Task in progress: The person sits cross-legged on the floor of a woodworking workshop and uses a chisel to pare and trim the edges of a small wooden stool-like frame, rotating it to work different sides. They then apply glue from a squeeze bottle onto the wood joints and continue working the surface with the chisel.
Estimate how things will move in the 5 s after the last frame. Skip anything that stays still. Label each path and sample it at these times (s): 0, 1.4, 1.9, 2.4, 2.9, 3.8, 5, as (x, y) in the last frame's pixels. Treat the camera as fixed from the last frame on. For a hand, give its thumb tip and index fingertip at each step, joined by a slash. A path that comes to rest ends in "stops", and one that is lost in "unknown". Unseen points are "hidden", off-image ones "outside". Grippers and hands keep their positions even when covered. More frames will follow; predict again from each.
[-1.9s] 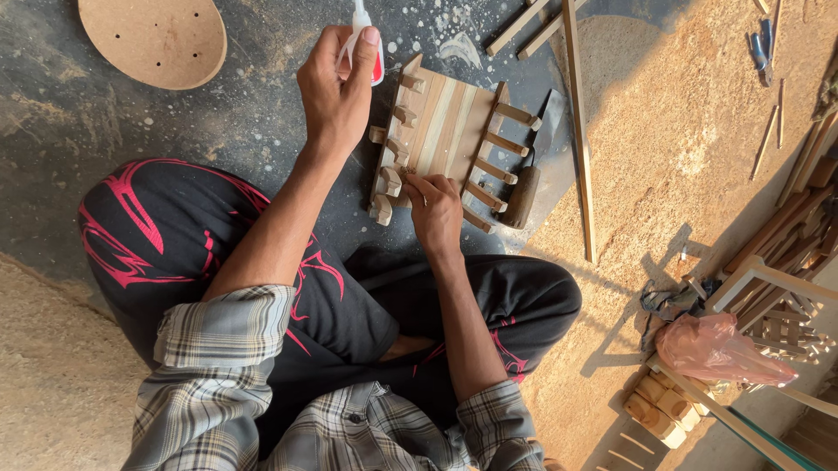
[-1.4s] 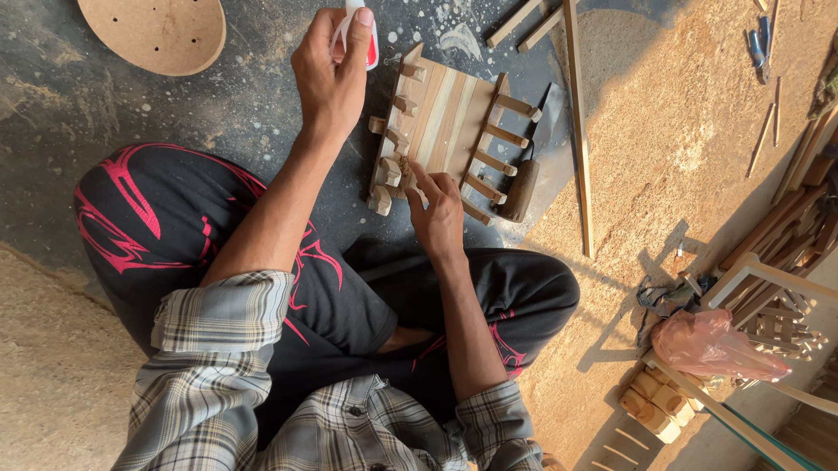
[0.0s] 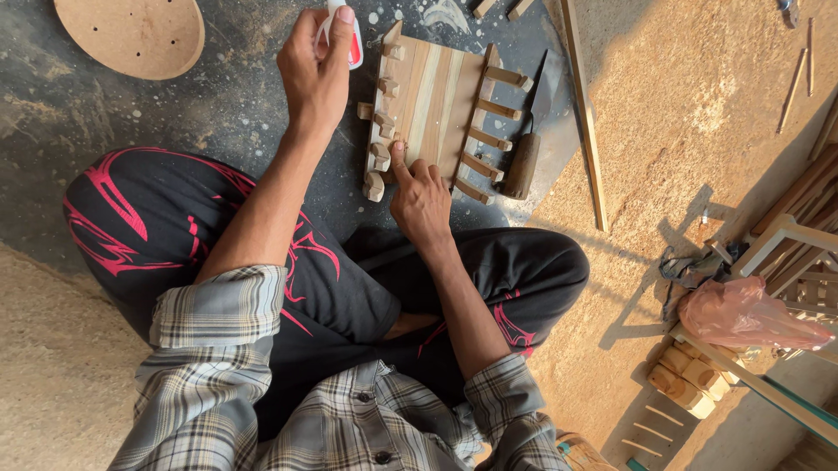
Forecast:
white glue squeeze bottle: (340, 34) (336, 153) (323, 174) (323, 165) (325, 167) (331, 165) (337, 163)
left hand: outside/(357, 3) (337, 118)/(348, 123) (323, 137)/(335, 139) (325, 132)/(336, 137) (326, 134)/(338, 135) (333, 129)/(343, 134) (337, 131)/(346, 137)
right hand: (406, 188)/(394, 146) (407, 229)/(392, 190) (405, 230)/(395, 187) (414, 227)/(397, 183) (416, 228)/(401, 187) (408, 230)/(390, 190) (393, 229)/(385, 180)

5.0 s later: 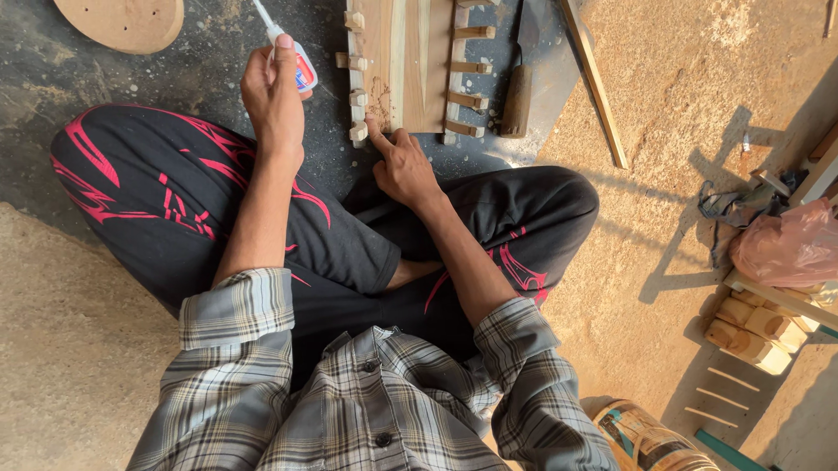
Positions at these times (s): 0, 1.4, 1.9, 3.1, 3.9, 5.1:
white glue squeeze bottle: (293, 60) (308, 69) (306, 79) (320, 78) (321, 94) (336, 120)
wide chisel with wooden handle: (521, 63) (521, 63) (521, 63) (521, 63) (521, 63) (466, 138)
left hand: (280, 15)/(300, 36) (302, 22)/(316, 46) (296, 35)/(312, 56) (320, 41)/(327, 52) (314, 49)/(324, 74) (374, 98)/(346, 100)
right hand: (382, 159)/(365, 107) (384, 160)/(380, 107) (372, 163)/(374, 109) (374, 145)/(373, 110) (525, 93)/(558, 73) (504, 174)/(538, 151)

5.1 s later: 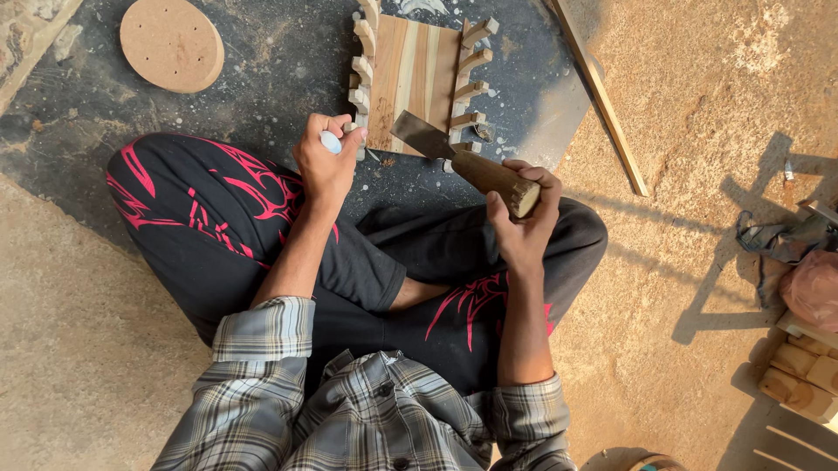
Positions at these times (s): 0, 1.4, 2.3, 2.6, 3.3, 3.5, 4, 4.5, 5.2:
wide chisel with wooden handle: (461, 160) (424, 167) (443, 164) (432, 168) (432, 155) (432, 151) (441, 171) (433, 163) (436, 170)
left hand: (366, 121)/(339, 123) (362, 136)/(340, 129) stops
right hand: (491, 192)/(525, 169) (453, 200)/(479, 173) (470, 196)/(495, 174) (463, 199)/(485, 176) (466, 182)/(488, 158) (465, 179)/(488, 153) (475, 200)/(498, 179) (467, 193)/(490, 171) (469, 201)/(492, 180)

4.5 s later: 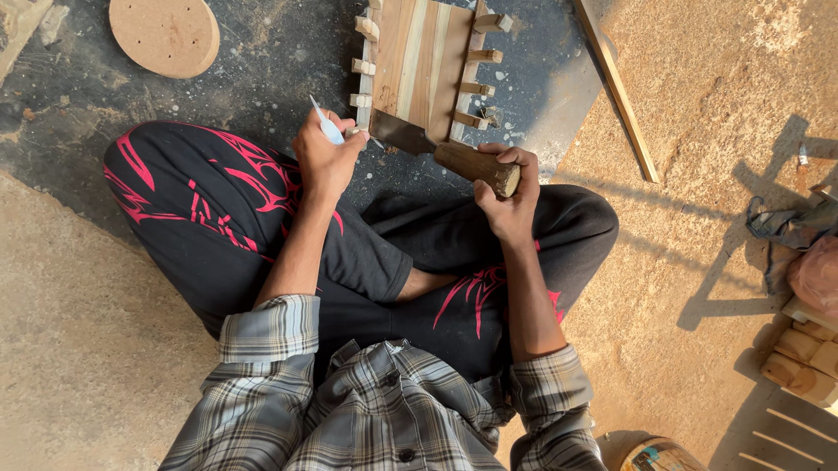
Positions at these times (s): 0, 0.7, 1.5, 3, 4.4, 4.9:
wide chisel with wooden handle: (443, 153) (446, 159) (455, 154) (444, 142) (448, 132) (451, 126)
right hand: (477, 183)/(502, 160) (479, 191)/(504, 170) (490, 183)/(517, 161) (477, 170)/(503, 144) (481, 163)/(508, 140) (485, 153)/(509, 126)

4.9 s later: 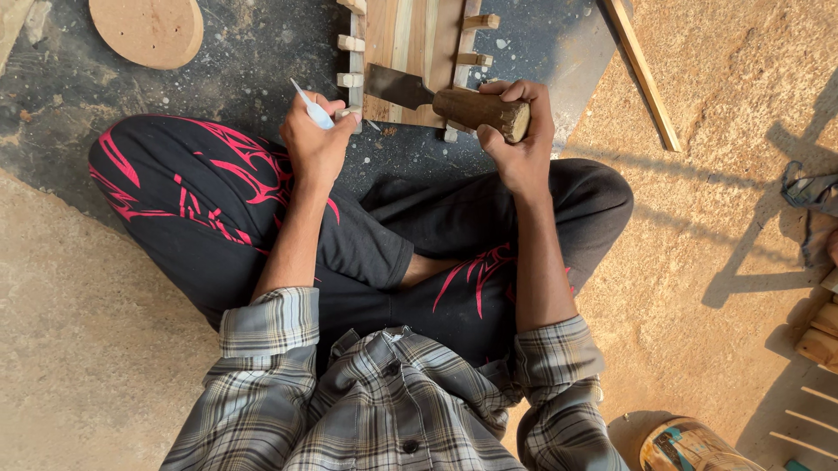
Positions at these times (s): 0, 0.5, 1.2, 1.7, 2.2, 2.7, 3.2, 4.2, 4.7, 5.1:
white glue squeeze bottle: (317, 113) (314, 112) (302, 64) (309, 20) (308, 13) (322, 9) (329, 13) (336, 17) stops
small wooden frame with pegs: (412, 52) (407, 45) (403, 33) outside outside outside outside outside stops
wide chisel with wooden handle: (443, 102) (477, 97) (420, 118) (373, 99) (384, 114) (395, 90) (391, 89) (405, 84) (397, 80) (394, 80)
left hand: (359, 106)/(331, 99) (356, 105)/(328, 96) (343, 54)/(315, 44) (355, 32)/(326, 15) (358, 23)/(325, 6) (377, 17)/outside (385, 24)/(350, 5) stops
right hand: (481, 129)/(505, 98) (534, 166)/(540, 143) (399, 123)/(416, 127) (352, 90)/(375, 102) (364, 115)/(384, 122) (381, 82)/(397, 93) (377, 90)/(393, 99) (386, 87)/(404, 95) (376, 89)/(410, 69) (372, 102)/(404, 75)

